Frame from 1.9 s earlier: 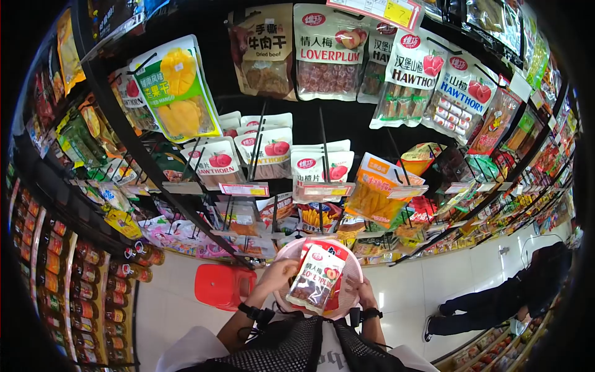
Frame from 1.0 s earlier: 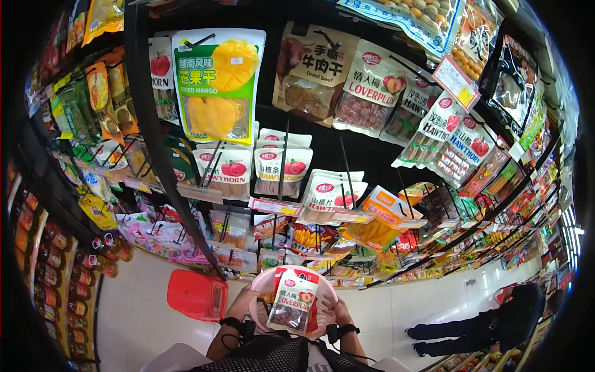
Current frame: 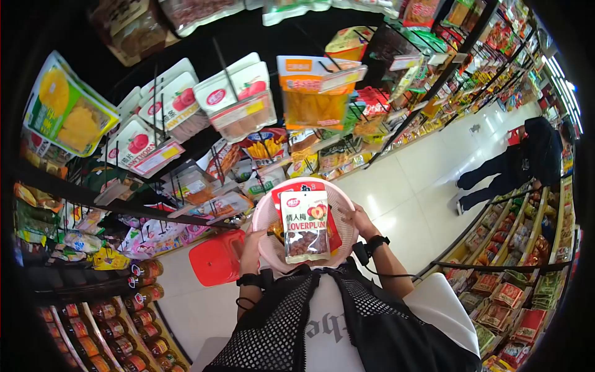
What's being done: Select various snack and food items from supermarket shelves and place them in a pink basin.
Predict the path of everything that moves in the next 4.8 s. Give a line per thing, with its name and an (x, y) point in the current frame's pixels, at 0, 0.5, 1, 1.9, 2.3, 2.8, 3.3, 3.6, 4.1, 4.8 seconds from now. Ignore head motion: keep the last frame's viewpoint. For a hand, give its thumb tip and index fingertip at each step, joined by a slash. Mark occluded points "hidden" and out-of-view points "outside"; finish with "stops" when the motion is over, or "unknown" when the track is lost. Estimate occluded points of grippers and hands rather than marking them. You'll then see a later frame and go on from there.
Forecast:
pink plastic basin: (305, 226) (354, 209) (389, 199) (449, 182) (448, 172) (448, 165) (469, 160) (471, 156) (477, 160) (492, 145)
white Loverplum packet: (305, 226) (354, 209) (389, 201) (448, 182) (447, 174) (447, 165) (469, 159) (471, 157) (477, 159) (492, 146)
red snack packet: (311, 215) (360, 199) (393, 193) (453, 181) (452, 170) (451, 161) (472, 157) (472, 154) (479, 158) (494, 144)
green and yellow snack bag: (277, 230) (330, 210) (368, 196) (435, 170) (434, 162) (435, 157) (459, 151) (461, 150) (469, 151) (484, 138)
left hand: (264, 231)/(262, 218) (316, 213)/(311, 199) (356, 196)/(352, 183) (437, 159)/(440, 151) (433, 154)/(432, 144) (430, 150)/(423, 142) (456, 145)/(453, 139) (460, 145)/(457, 139) (467, 144)/(462, 139) (485, 131)/(483, 126)
right hand: (348, 218)/(340, 202) (391, 202)/(384, 190) (420, 204)/(415, 191) (464, 207)/(466, 197) (467, 193)/(467, 185) (469, 180)/(466, 171) (484, 173)/(482, 165) (484, 167)/(480, 158) (491, 174)/(487, 167) (503, 161)/(501, 158)

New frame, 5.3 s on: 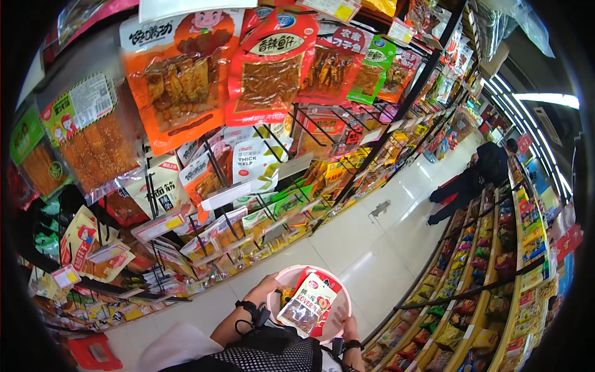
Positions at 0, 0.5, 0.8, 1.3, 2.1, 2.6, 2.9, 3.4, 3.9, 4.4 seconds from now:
pink plastic basin: (309, 304) (320, 301) (338, 282) (361, 262) (395, 225) (406, 207) (400, 206) (410, 190) (423, 190) (422, 186)
white Loverplum packet: (308, 305) (319, 301) (338, 281) (361, 263) (395, 225) (406, 206) (399, 204) (409, 189) (422, 189) (421, 185)
red snack packet: (315, 299) (327, 297) (345, 277) (365, 257) (398, 221) (408, 202) (399, 199) (409, 184) (422, 185) (422, 183)
green and yellow snack bag: (287, 296) (298, 292) (316, 275) (343, 258) (381, 219) (391, 205) (386, 206) (400, 191) (415, 190) (415, 184)
left hand: (280, 287)/(283, 275) (296, 283)/(296, 273) (311, 268)/(314, 258) (337, 253)/(335, 243) (380, 211)/(377, 204) (395, 183)/(391, 188) (386, 183)/(383, 187) (397, 176)/(393, 178) (406, 180)/(404, 181) (409, 174)/(406, 175)
right hand: (342, 320)/(344, 305) (349, 316)/(351, 303) (368, 293)/(368, 280) (388, 270)/(384, 259) (411, 245)/(410, 244) (425, 223)/(423, 221) (419, 217)/(417, 216) (426, 196)/(423, 194) (439, 194)/(437, 192) (434, 191)/(432, 190)

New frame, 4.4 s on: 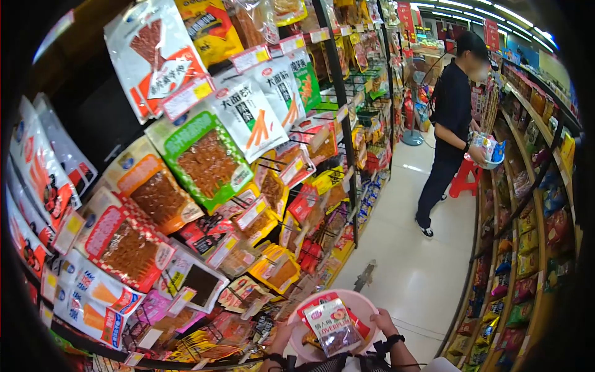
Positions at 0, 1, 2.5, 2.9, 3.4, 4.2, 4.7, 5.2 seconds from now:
pink plastic basin: (335, 328) (365, 262) (381, 199) (391, 180) (403, 155) (398, 151) (394, 146) (397, 140)
white Loverplum packet: (333, 327) (365, 262) (379, 198) (390, 180) (402, 155) (398, 150) (394, 144) (396, 139)
red snack packet: (335, 320) (365, 254) (375, 194) (386, 177) (397, 153) (392, 148) (388, 142) (393, 136)
green and yellow snack bag: (311, 339) (343, 271) (375, 212) (392, 190) (406, 161) (402, 165) (397, 146) (395, 132)
left hand: (297, 322)/(298, 320) (333, 255)/(333, 255) (356, 210)/(354, 212) (377, 194)/(374, 198) (391, 171)/(389, 173) (391, 161)/(383, 163) (390, 138)/(389, 144) (393, 128)/(389, 131)
right hand: (371, 320)/(368, 315) (401, 259)/(398, 256) (396, 181)/(394, 183) (397, 163)/(395, 164) (406, 138)/(400, 140) (406, 139)/(398, 140) (408, 133)/(399, 134) (414, 130)/(407, 130)

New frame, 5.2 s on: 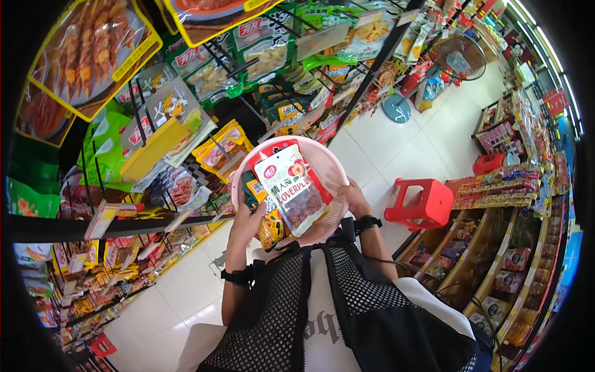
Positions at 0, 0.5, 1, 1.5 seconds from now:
pink plastic basin: (290, 193) (321, 201) (329, 171) (358, 148)
white Loverplum packet: (290, 190) (321, 196) (333, 169) (359, 148)
red snack packet: (289, 179) (326, 187) (334, 162) (355, 139)
green and yellow snack bag: (264, 212) (280, 194) (313, 181) (324, 147)
left hand: (265, 202)/(259, 194) (272, 197)/(271, 191) (300, 176)/(299, 173) (312, 146)/(311, 144)
right hand: (339, 193)/(331, 176) (360, 204)/(358, 185) (369, 174)/(361, 161) (393, 141)/(381, 132)

